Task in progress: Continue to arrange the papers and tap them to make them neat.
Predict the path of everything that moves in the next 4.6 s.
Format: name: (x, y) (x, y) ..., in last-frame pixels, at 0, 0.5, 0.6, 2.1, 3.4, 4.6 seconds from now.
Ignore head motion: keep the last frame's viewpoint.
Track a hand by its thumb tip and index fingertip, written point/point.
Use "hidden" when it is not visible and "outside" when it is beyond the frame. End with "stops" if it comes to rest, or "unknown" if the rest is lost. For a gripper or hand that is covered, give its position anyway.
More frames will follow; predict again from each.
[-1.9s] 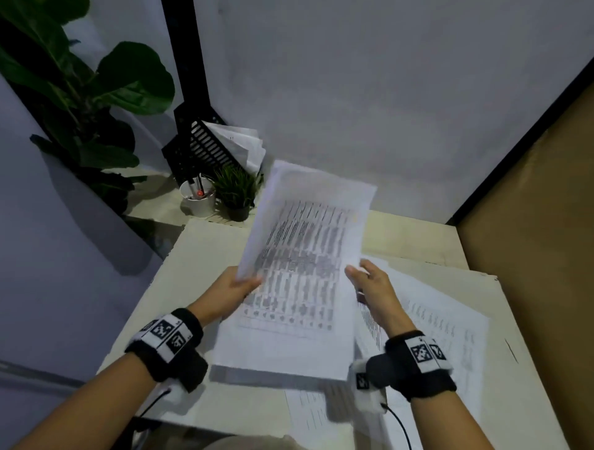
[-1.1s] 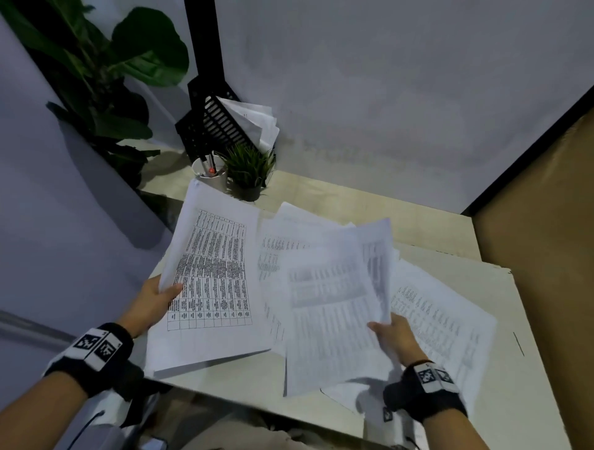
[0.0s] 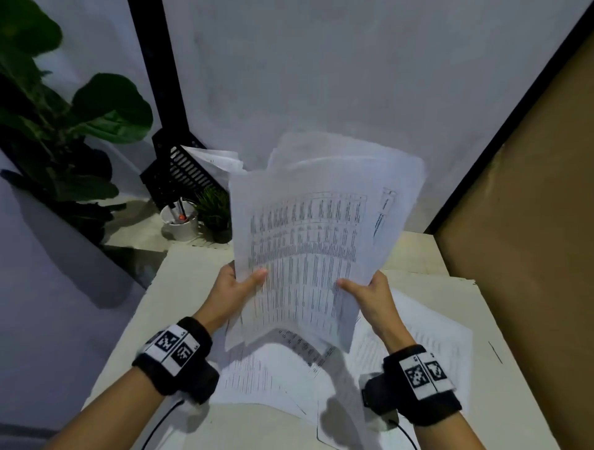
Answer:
stack of printed papers: (308, 251) (295, 274) (294, 284) (295, 320) (279, 307) (326, 273)
printed paper sheets: (422, 343) (422, 343) (422, 343) (422, 343) (433, 352) hidden
left hand: (267, 268)/(271, 257) (268, 261)/(263, 250) (272, 259)/(262, 246) (266, 317)/(253, 329) (249, 317)/(255, 311) (256, 266)/(282, 273)
right hand: (336, 278)/(339, 265) (320, 270)/(327, 257) (317, 265)/(327, 253) (379, 318)/(384, 317) (458, 366)/(460, 364) (368, 291)/(366, 273)

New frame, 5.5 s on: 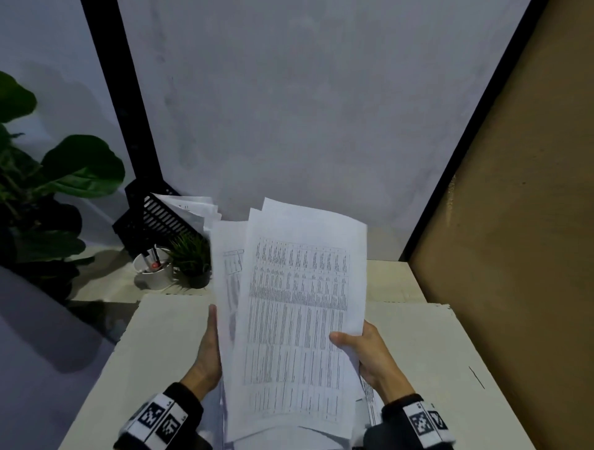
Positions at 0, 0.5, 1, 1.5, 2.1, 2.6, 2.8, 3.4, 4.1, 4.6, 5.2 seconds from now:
stack of printed papers: (291, 325) (291, 310) (292, 334) (298, 321) (295, 328) (296, 327) (294, 328) (295, 333) (289, 333) stops
left hand: (217, 299)/(255, 303) (236, 319)/(241, 299) (265, 348)/(256, 325) (274, 315)/(259, 296) (271, 314)/(263, 303) (248, 283)/(267, 276) (248, 286)/(265, 276) (275, 328)/(261, 313) (266, 319)/(257, 308) (260, 315)/(262, 300) (251, 301)/(265, 292)
right hand: (330, 337)/(328, 316) (334, 330)/(331, 312) (316, 352)/(331, 327) (332, 316)/(337, 300) (331, 307)/(333, 297) (351, 287)/(338, 293) (350, 290)/(337, 290) (323, 322)/(330, 308) (308, 332)/(318, 309) (317, 318)/(321, 305) (340, 297)/(325, 300)

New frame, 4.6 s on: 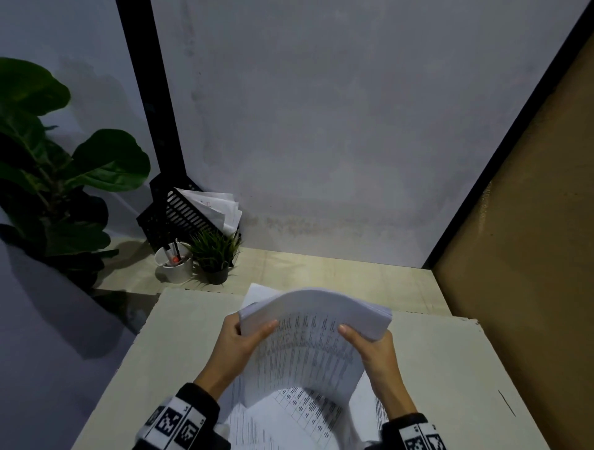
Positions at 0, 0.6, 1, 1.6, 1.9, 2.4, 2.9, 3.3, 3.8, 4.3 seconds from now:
stack of printed papers: (306, 341) (310, 347) (303, 344) (226, 344) (200, 375) (195, 379) (201, 376) (215, 379) (236, 367) (271, 338)
sheets with dark printed table: (308, 411) (308, 411) (308, 411) (308, 411) (313, 364) (324, 359) (358, 372) (377, 391) (453, 355) (363, 389)
left hand: (281, 326)/(283, 309) (274, 312)/(287, 302) (277, 342)/(272, 324) (198, 365)/(202, 359) (172, 400)/(177, 395) (166, 412)/(169, 402) (173, 397)/(178, 393) (186, 401)/(189, 392) (208, 389)/(211, 379) (270, 360)/(275, 356)
right hand: (339, 330)/(344, 317) (367, 312)/(349, 312) (331, 335)/(332, 330) (369, 388)/(409, 397) (322, 377)/(374, 392) (374, 389)/(384, 386) (413, 390)/(419, 395) (422, 368)/(417, 380) (510, 330)/(502, 333) (434, 320)/(425, 311)

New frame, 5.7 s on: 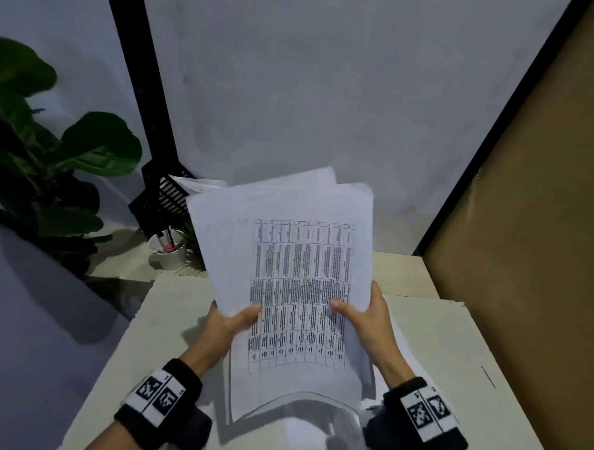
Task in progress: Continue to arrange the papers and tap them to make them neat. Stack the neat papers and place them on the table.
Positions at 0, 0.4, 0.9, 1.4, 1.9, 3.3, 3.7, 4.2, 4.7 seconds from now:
stack of printed papers: (295, 292) (293, 301) (282, 316) (282, 319) (278, 318) (285, 330) (210, 346) (218, 354) (211, 350)
printed paper sheets: (404, 362) (404, 362) (404, 362) (404, 362) (404, 362) (404, 362) (344, 378) (334, 370) (352, 363)
left hand: (259, 309)/(257, 286) (263, 325)/(256, 303) (242, 298)/(249, 271) (241, 270)/(250, 259) (242, 311)/(241, 289) (243, 325)/(236, 342) (175, 352)/(181, 355) (185, 359)/(190, 366) (176, 360)/(181, 370)
right hand: (328, 301)/(347, 275) (317, 323)/(324, 306) (319, 298)/(325, 276) (338, 267)/(329, 267) (308, 310)/(317, 291) (328, 292)/(327, 289) (374, 363)/(400, 357) (353, 376)/(365, 374) (386, 367)/(415, 357)

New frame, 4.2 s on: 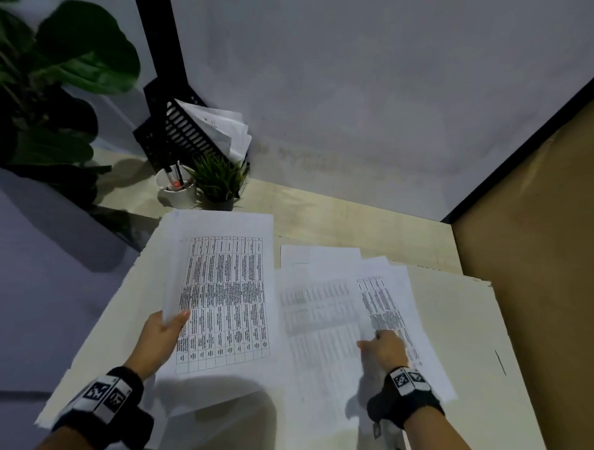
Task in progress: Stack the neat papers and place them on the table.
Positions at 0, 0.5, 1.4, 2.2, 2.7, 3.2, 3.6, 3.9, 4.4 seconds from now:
stack of printed papers: (221, 306) (214, 302) (206, 308) (286, 296) (295, 270) (306, 238) (327, 227) (329, 237) (311, 293)
printed paper sheets: (339, 334) (356, 327) (309, 326) hidden hidden hidden hidden hidden hidden
left hand: (186, 308)/(192, 314) (177, 308)/(182, 318) (170, 310)/(174, 319) (227, 318)/(229, 311) unknown
right hand: (358, 342)/(370, 342) (394, 338)/(426, 333) (343, 342)/(343, 332) (342, 322)/(343, 305) unknown

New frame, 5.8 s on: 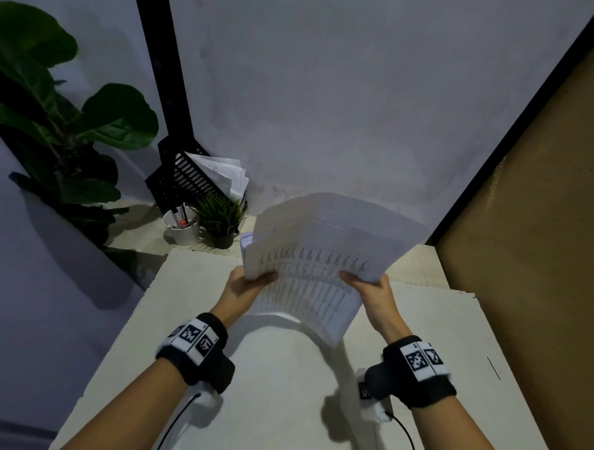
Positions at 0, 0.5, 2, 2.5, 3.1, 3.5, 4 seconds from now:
stack of printed papers: (316, 264) (307, 270) (300, 279) (297, 277) (290, 295) stops
left hand: (284, 274)/(274, 264) (276, 258)/(273, 248) (272, 244)/(270, 228) (276, 255)/(278, 235) (263, 266)/(271, 256) (271, 265)/(263, 253) (248, 252)/(272, 256)
right hand: (338, 274)/(344, 261) (333, 270)/(341, 257) (335, 260)/(333, 250) (328, 262)/(337, 246) (331, 277)/(334, 267) (327, 272)/(336, 260) (344, 259)/(328, 269)

